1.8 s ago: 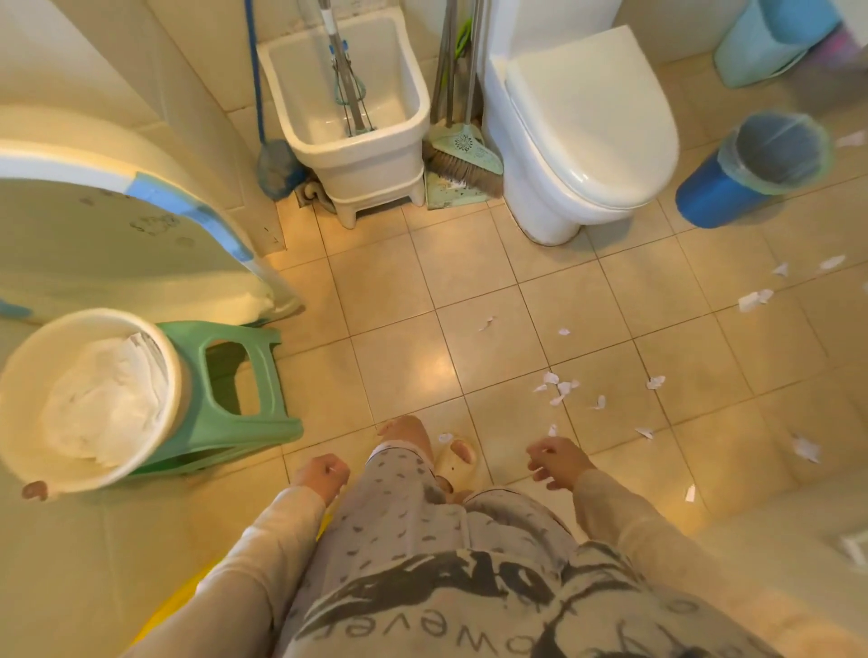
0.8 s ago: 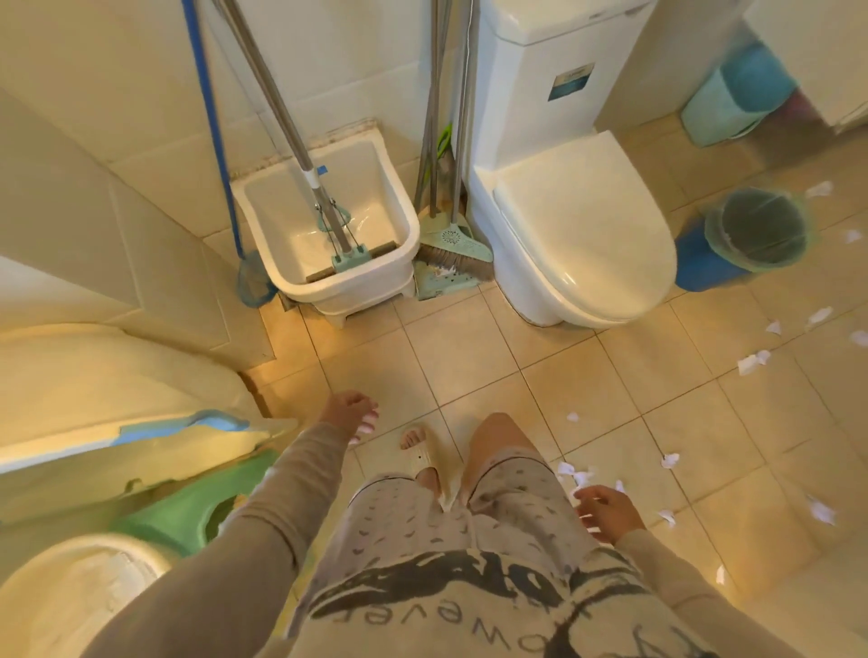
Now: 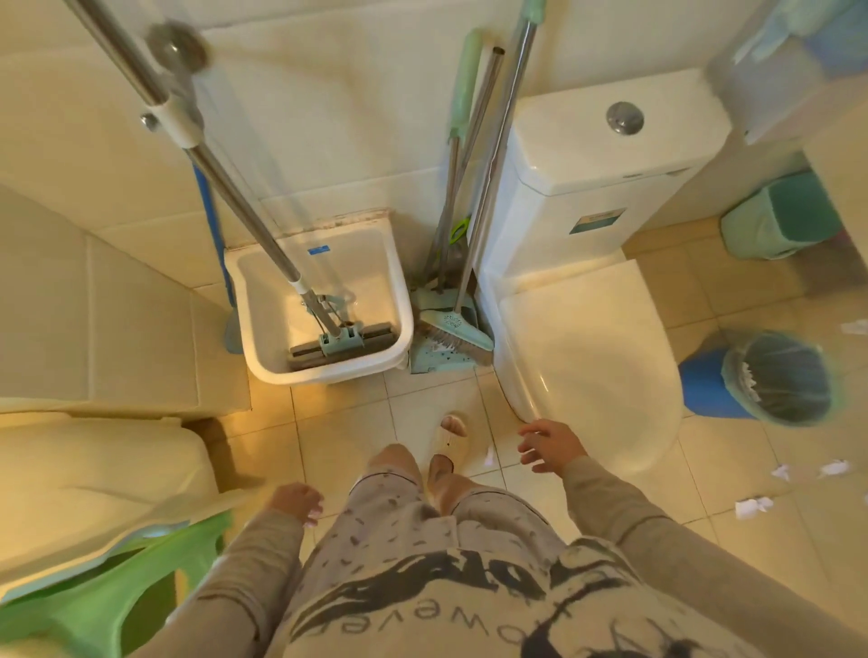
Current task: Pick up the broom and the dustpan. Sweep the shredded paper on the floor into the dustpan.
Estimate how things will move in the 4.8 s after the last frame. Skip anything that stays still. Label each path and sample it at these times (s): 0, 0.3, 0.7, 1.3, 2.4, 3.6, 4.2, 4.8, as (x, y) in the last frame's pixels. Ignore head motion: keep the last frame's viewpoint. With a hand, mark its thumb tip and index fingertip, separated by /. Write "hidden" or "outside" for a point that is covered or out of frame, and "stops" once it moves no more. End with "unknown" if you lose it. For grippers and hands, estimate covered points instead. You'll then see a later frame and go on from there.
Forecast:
green broom with metal handle: (457, 330) (457, 330) (457, 330) (457, 330) (484, 320) (489, 455) (526, 500) (471, 465)
green long-handled dustpan: (439, 353) (439, 353) (439, 353) (439, 353) (464, 317) (445, 451) (425, 466) (418, 454)
left hand: (314, 504)/(321, 510) (340, 436)/(348, 444) (406, 225)/(408, 232) (455, 105)/(487, 71) (475, 236)/(470, 244) (491, 383)/(503, 361) (476, 391)/(486, 367) (443, 381)/(447, 362)
right hand: (528, 441)/(518, 435) (526, 439)/(519, 435) (505, 269)/(502, 272) (530, 54)/(506, 85) (515, 287)/(523, 289) (465, 589)/(467, 601) (447, 604)/(444, 604) (445, 632)/(444, 646)

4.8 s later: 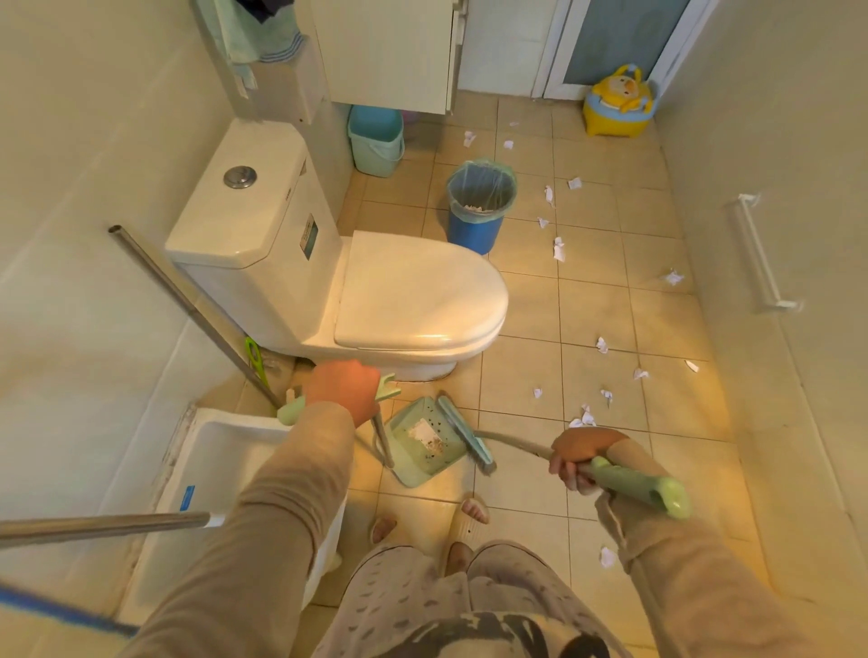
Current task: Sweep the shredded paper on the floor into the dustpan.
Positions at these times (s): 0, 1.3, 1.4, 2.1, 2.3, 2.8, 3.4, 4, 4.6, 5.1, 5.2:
green broom with metal handle: (467, 433) (536, 427) (554, 426) (639, 402) (611, 399) (626, 374) (580, 410) (678, 513) (639, 513) (639, 484) (624, 474)
green long-handled dustpan: (425, 440) (455, 436) (474, 433) (568, 386) (573, 384) (563, 374) (557, 369) (594, 408) (594, 424) stops
small cluster of paper scraps: (583, 419) (583, 419) (583, 419) (583, 419) (636, 369) (609, 365) hidden hidden hidden hidden hidden
white paper scrap: hidden (463, 415) (473, 415) (520, 399) hidden hidden hidden hidden hidden hidden hidden
left hand: (373, 393)/(360, 385) (430, 386)/(417, 372) (447, 378)/(435, 364) (544, 327)/(532, 316) (550, 318)/(538, 312) (547, 314)/(536, 308) (553, 311)/(545, 304) (609, 340)/(604, 327) (621, 356)/(621, 351) stops
right hand: (560, 467)/(564, 465) (585, 535)/(584, 531) (602, 543)/(602, 534) (668, 477)/(671, 474) (671, 492)/(672, 489) (672, 464)/(669, 460) (648, 523)/(641, 522) (672, 623)/(672, 621) (627, 622)/(621, 613) (613, 569)/(608, 565) (613, 564)/(614, 559)

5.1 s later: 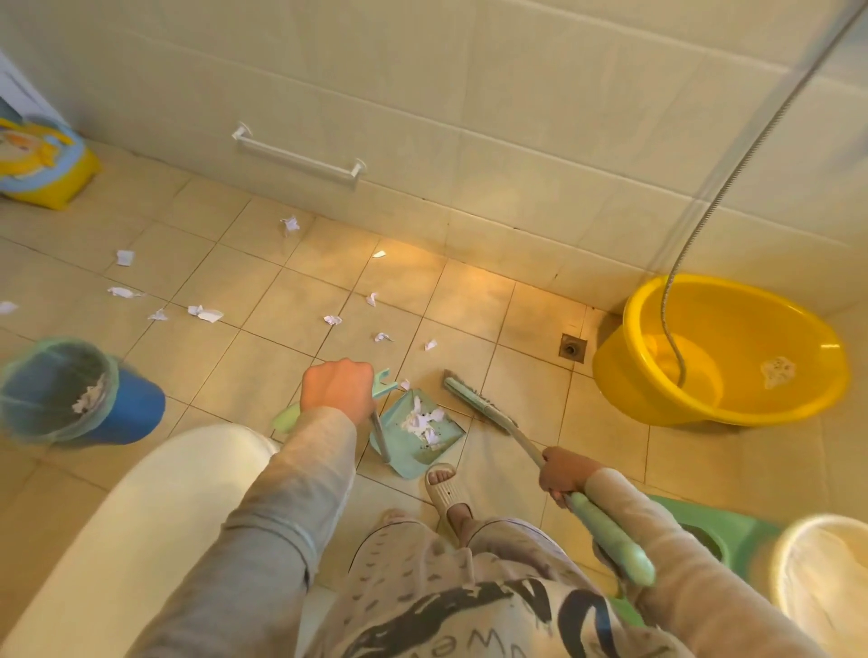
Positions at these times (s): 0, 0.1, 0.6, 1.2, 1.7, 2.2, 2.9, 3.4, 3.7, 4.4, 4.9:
green broom with metal handle: (479, 403) (469, 415) (466, 389) (463, 340) (408, 409) (409, 324) (406, 227) (410, 294) (396, 280) (364, 179) (352, 191)
green long-handled dustpan: (418, 433) (417, 434) (414, 433) (390, 425) (372, 429) (374, 375) (397, 300) (384, 299) (378, 305) (338, 251) (327, 242)
left hand: (363, 390)/(358, 383) (363, 393)/(357, 386) (346, 407)/(330, 402) (311, 425)/(299, 428) (311, 415)/(299, 413) (313, 372)/(298, 374) (347, 309)/(327, 316) (329, 307)/(313, 311) (316, 307)/(305, 312) (281, 271)/(262, 285) (271, 263)/(252, 272)
right hand: (550, 484)/(544, 484) (546, 484)/(543, 485) (580, 444)/(569, 427) (518, 383)/(516, 380) (545, 419)/(537, 410) (517, 350)/(503, 338) (463, 238)/(464, 236) (520, 274)/(501, 275) (508, 268)/(488, 263) (434, 188)/(435, 189) (413, 196)/(411, 196)

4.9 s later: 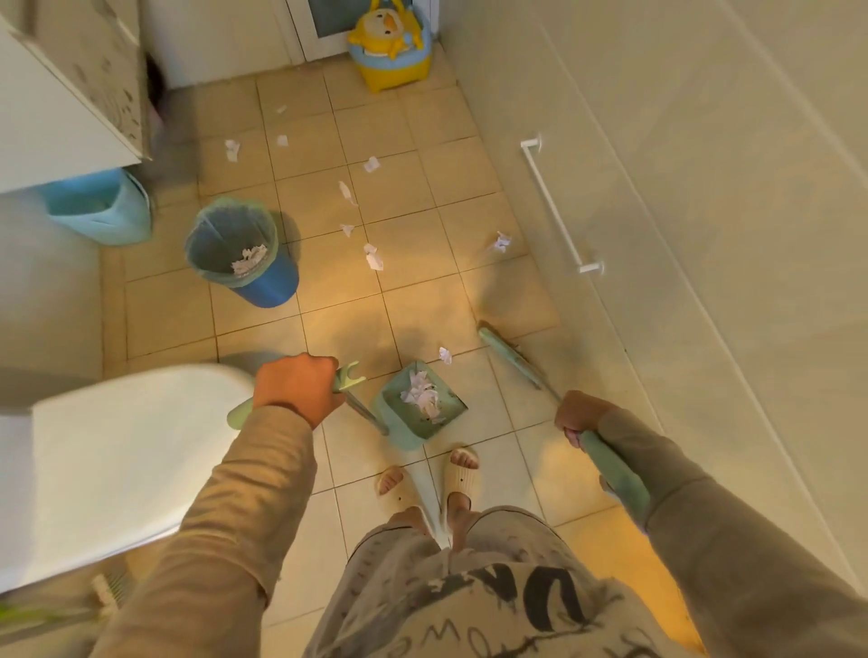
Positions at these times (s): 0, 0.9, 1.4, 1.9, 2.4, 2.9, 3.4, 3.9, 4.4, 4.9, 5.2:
green broom with metal handle: (511, 357) (480, 351) (422, 401) (447, 344) (482, 254) (523, 143) (514, 136) (448, 170) (469, 156) (441, 153) (420, 112)
green long-handled dustpan: (419, 403) (398, 413) (383, 413) (381, 385) (405, 270) (444, 188) (439, 170) (428, 167) (425, 168) (411, 161) (419, 144)
white paper scrap: (445, 355) (424, 400) hidden hidden hidden hidden hidden hidden hidden hidden hidden
white paper scrap: (502, 243) (502, 243) (502, 243) (502, 243) (502, 243) (502, 243) (497, 139) hidden hidden hidden hidden
left hand: (345, 384)/(325, 375) (339, 389)/(325, 380) (332, 369)/(325, 362) (313, 345)/(296, 344) (341, 249)/(322, 239) (381, 166)/(359, 165) (390, 149)/(377, 150) (382, 143)/(371, 142) (382, 143)/(373, 144) (351, 150)/(334, 154) (352, 163)/(333, 175)
right hand: (565, 427)/(559, 430) (557, 425)/(556, 434) (531, 479)/(524, 462) (535, 449)/(534, 422) (557, 335)/(554, 330) (588, 204)/(590, 195) (558, 156)/(560, 146) (573, 177)/(561, 183) (518, 208)/(516, 199) (539, 187)/(527, 181) (522, 119)/(511, 128)

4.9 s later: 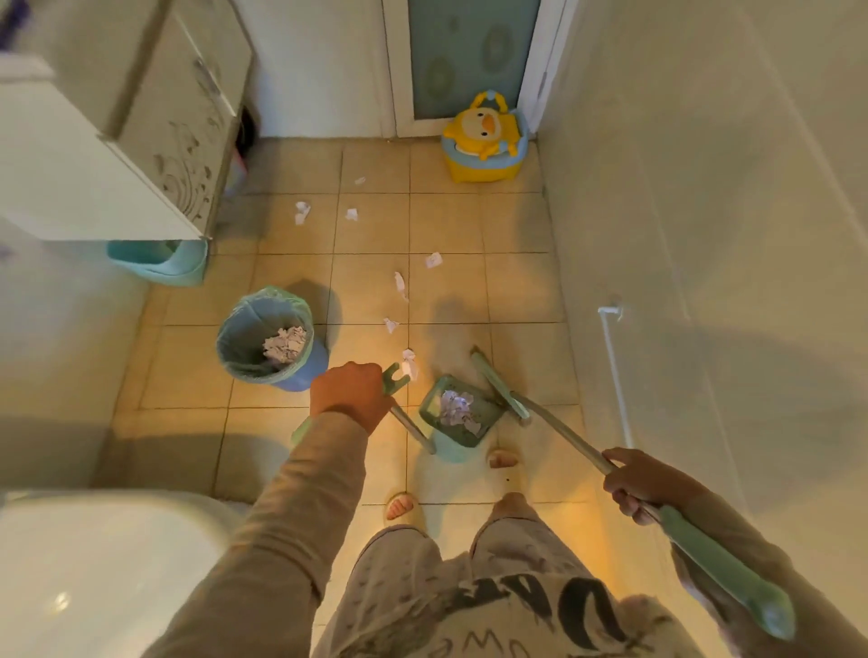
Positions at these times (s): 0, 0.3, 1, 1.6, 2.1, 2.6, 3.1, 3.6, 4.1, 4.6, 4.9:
green broom with metal handle: (500, 387) (488, 324) (455, 350) (424, 344) (425, 312) (418, 359) (442, 303) (441, 265) (437, 219) (444, 185) (412, 228)
green long-handled dustpan: (460, 414) (476, 388) (433, 426) (418, 432) (398, 394) (395, 401) (404, 369) (412, 298) (398, 259) (391, 241) (384, 244)
white paper scrap: (391, 324) (391, 324) (391, 324) (391, 324) (391, 324) (385, 369) hidden hidden hidden hidden hidden
long white paper scrap: (400, 282) (400, 282) (400, 282) (400, 282) (400, 282) (400, 282) (400, 282) (400, 282) (400, 282) (400, 282) (377, 234)
left hand: (391, 388)/(372, 381) (388, 407)/(363, 411) (371, 475)/(349, 485) (358, 454)/(336, 463) (340, 388)/(318, 390) (336, 401)/(318, 404) (335, 370)/(311, 377) (330, 309)/(315, 316) (330, 252)/(308, 251) (336, 239)/(314, 238) (319, 235)/(303, 236)
right hand: (611, 492)/(597, 468) (609, 378)/(592, 373) (543, 359)/(536, 364) (543, 333)/(529, 338) (485, 319)/(490, 323) (556, 370)/(536, 368) (567, 341)/(548, 340) (537, 272)/(529, 279) (551, 224)/(535, 229) (498, 213)/(497, 211) (512, 234)/(503, 240)

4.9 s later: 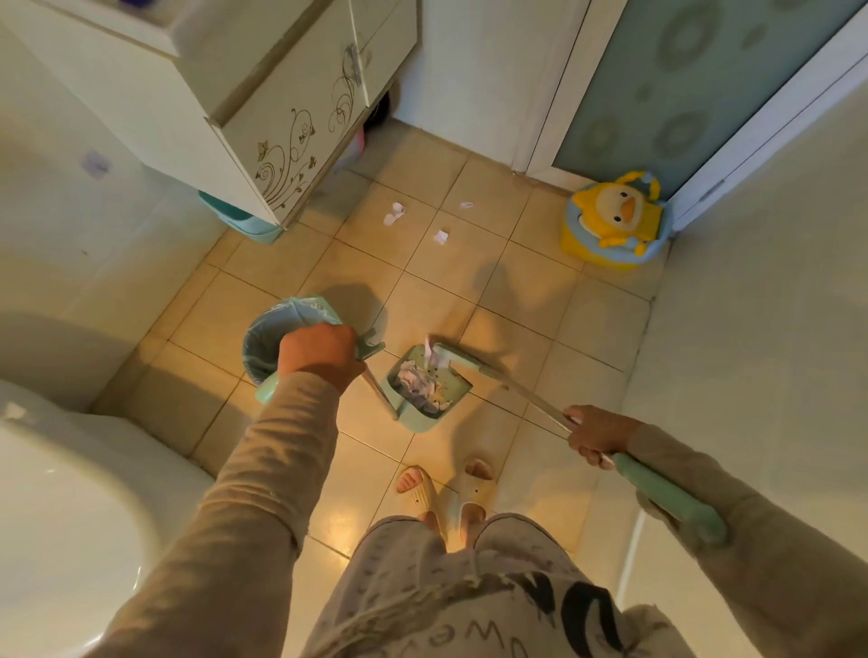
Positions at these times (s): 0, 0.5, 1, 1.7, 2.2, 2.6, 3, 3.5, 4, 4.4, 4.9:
green broom with metal handle: (469, 362) (473, 358) (467, 370) (567, 299) (590, 215) (589, 148) (570, 104) (565, 51) (560, 78) (546, 118) (493, 59)
green long-handled dustpan: (425, 387) (422, 391) (416, 393) (512, 300) (557, 228) (557, 167) (559, 138) (575, 117) (574, 113) (568, 115) (553, 114)
white paper scrap: (484, 335) (426, 373) (419, 374) (513, 282) hidden hidden hidden hidden hidden hidden hidden
white paper scrap: (441, 236) (441, 236) (441, 236) (441, 236) (441, 236) (441, 236) (441, 236) (441, 236) (441, 236) (526, 130) (530, 97)
left hand: (356, 351)/(341, 339) (367, 355)/(339, 335) (357, 350)/(331, 333) (450, 283)/(424, 283) (485, 225)/(463, 241) (499, 163)/(476, 176) (506, 147)/(487, 163) (536, 135)/(523, 147) (549, 135)/(535, 147) (536, 133)/(521, 142) (537, 140)/(529, 156)
right hand: (577, 442)/(564, 431) (543, 445)/(538, 434) (556, 478)/(548, 472) (646, 391)/(638, 384) (687, 285)/(664, 286) (682, 197)/(673, 197) (679, 129)/(656, 131) (648, 54)/(647, 47) (633, 80)/(631, 77) (651, 58)/(617, 74) (559, 44)/(553, 51)

